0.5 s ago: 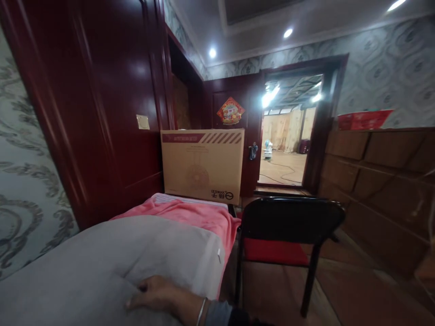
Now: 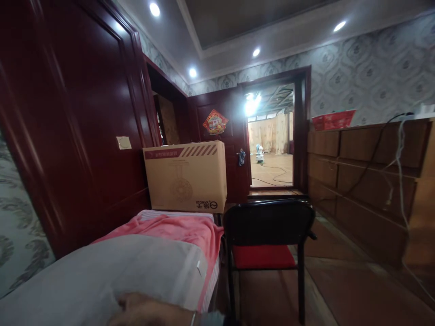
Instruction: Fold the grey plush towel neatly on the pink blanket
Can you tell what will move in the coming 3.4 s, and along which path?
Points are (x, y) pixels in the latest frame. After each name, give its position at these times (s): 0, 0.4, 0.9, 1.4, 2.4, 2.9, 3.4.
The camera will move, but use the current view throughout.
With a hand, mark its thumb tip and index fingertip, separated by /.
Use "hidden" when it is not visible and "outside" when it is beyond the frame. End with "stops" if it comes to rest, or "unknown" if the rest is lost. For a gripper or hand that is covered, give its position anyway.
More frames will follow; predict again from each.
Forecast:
small folded grey towel: (118, 296) (180, 270) (275, 211) (274, 221) (277, 220) stops

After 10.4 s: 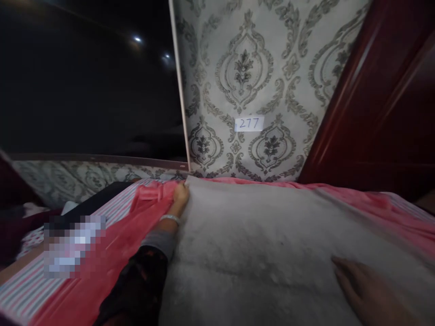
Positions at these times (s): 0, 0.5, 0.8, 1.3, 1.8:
large grey plush towel: (272, 254) (263, 246) (258, 243) (257, 241) (256, 239)
right hand: (337, 272)/(332, 264) (346, 262)/(334, 253) (381, 225)/(375, 214) (339, 227)/(334, 221) (335, 215)/(341, 217)

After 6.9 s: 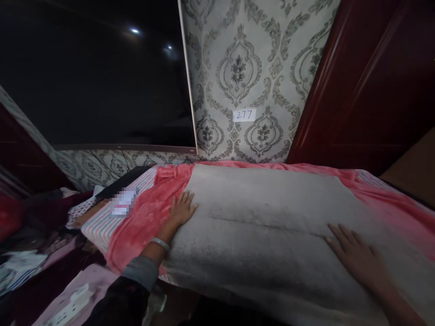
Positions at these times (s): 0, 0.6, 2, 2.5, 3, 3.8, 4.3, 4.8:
left hand: (196, 205)/(193, 195) (212, 193)/(210, 185) unknown
right hand: (332, 243)/(328, 227) (330, 243)/(327, 227) (337, 195)/(338, 190) (306, 187)/(309, 180) (314, 178)/(318, 174) (276, 186)/(274, 179) (324, 185)/(327, 182) (300, 190)/(299, 184)

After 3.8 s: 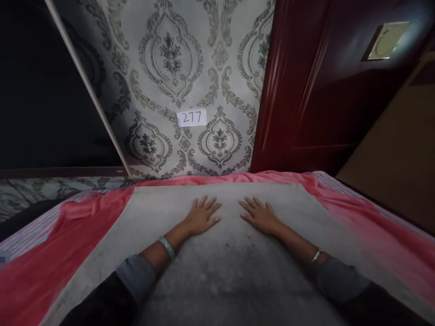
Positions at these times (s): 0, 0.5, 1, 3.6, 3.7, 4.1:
left hand: (220, 219)/(222, 205) (163, 204)/(160, 196) (174, 221)/(176, 210) unknown
right hand: (241, 212)/(239, 200) (292, 201)/(294, 194) (268, 217)/(267, 205) (430, 324)/(422, 297) outside/(424, 301) outside/(283, 314)

